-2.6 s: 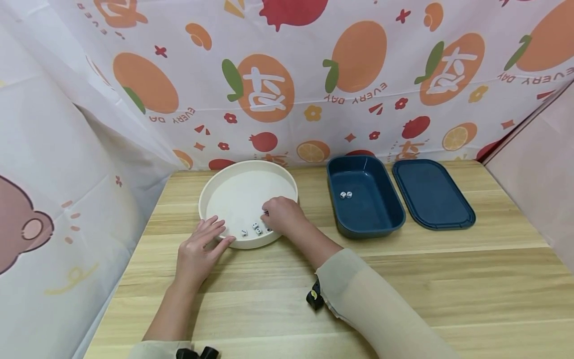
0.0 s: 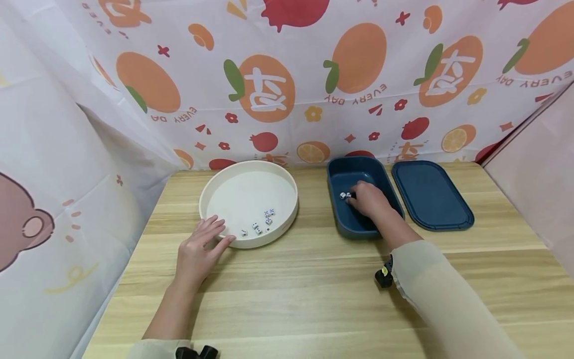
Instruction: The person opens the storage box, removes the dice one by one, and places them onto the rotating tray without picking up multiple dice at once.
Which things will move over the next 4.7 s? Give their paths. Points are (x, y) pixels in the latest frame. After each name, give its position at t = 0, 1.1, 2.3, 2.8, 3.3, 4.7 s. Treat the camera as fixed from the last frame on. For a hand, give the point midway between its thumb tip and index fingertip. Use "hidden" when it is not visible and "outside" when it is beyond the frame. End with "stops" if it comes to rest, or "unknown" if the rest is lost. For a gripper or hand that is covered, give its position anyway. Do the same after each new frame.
small white die: (348, 195) (349, 192) (260, 206) (258, 212) (253, 199) (253, 199)
right hand: (334, 197) (334, 193) (245, 207) (243, 213) (244, 213) (314, 172)

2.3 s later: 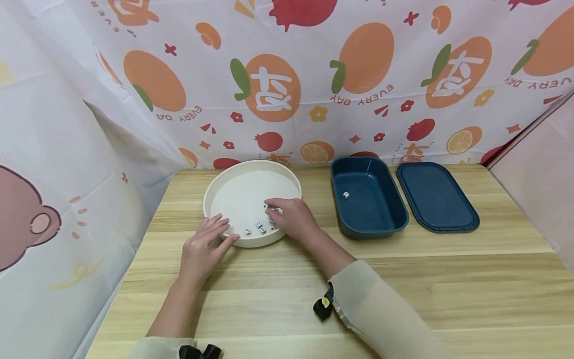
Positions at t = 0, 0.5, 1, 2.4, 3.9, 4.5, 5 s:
small white die: (346, 194) (346, 194) (346, 194) hidden (340, 184) (276, 211) (270, 218)
right hand: (250, 207) (247, 212) (249, 212) (319, 172) (321, 185) (257, 210) (250, 218)

